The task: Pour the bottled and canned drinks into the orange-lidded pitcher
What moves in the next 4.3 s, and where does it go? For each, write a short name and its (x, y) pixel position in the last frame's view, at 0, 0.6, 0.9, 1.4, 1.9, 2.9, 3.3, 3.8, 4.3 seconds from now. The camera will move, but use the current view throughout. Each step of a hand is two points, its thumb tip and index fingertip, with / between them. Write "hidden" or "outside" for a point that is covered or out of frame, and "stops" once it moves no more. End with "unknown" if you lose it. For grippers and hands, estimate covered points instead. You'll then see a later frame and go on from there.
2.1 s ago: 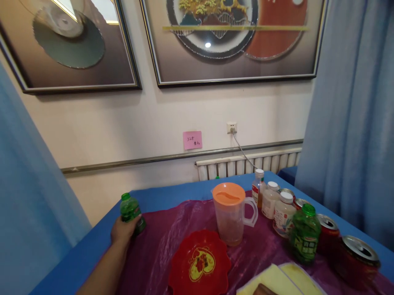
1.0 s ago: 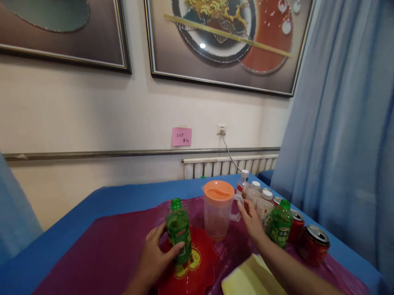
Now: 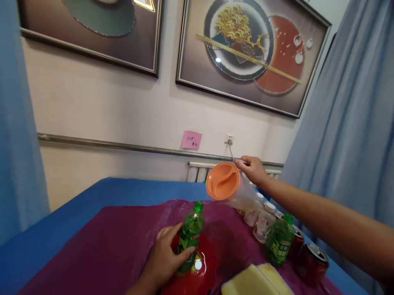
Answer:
left hand: (189, 247)/(185, 224) (192, 253)/(189, 228) (192, 254)/(189, 229) stops
right hand: (234, 161)/(247, 169) (227, 161)/(241, 166) (225, 162)/(239, 166) (222, 164)/(236, 167) (221, 165)/(236, 168) (222, 165)/(238, 167) stops

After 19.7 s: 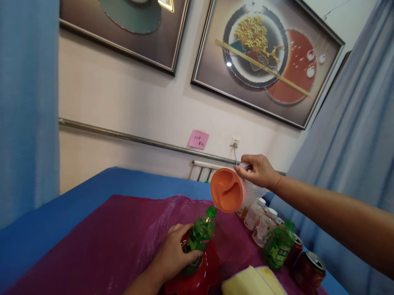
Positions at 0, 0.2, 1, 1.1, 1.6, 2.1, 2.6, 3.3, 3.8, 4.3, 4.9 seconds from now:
clear pitcher with orange lid: (237, 189) (236, 190) (234, 190) (234, 190) (234, 191) (233, 191) (233, 192) (231, 192) stops
right hand: (234, 168)/(250, 171) (234, 169)/(249, 172) (232, 170)/(245, 173) (233, 170)/(245, 173) (233, 170)/(246, 173) (233, 171)/(247, 176) (234, 172)/(247, 175) (231, 173)/(244, 175) (231, 172)/(243, 174) (231, 174)/(243, 176) (230, 177)/(244, 176)

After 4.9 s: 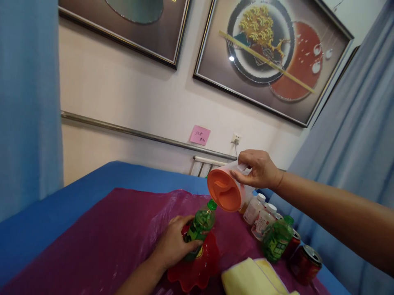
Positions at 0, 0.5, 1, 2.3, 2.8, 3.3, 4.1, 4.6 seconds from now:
green plastic bottle: (199, 228) (200, 228) (200, 228) (203, 226) (254, 225) (301, 254) (299, 257) (299, 257)
clear pitcher with orange lid: (231, 187) (230, 185) (230, 187) (227, 205) stops
left hand: (197, 242)/(196, 218) (197, 242)/(196, 218) (195, 241)/(196, 218) (200, 237)/(195, 217) (203, 230)/(200, 212) unknown
right hand: (232, 171)/(246, 171) (232, 170)/(245, 170) (236, 169)/(248, 172) (211, 245)/(221, 213) (249, 234)/(255, 218) (295, 252)/(304, 246) (247, 287)/outside (245, 283)/(245, 293)

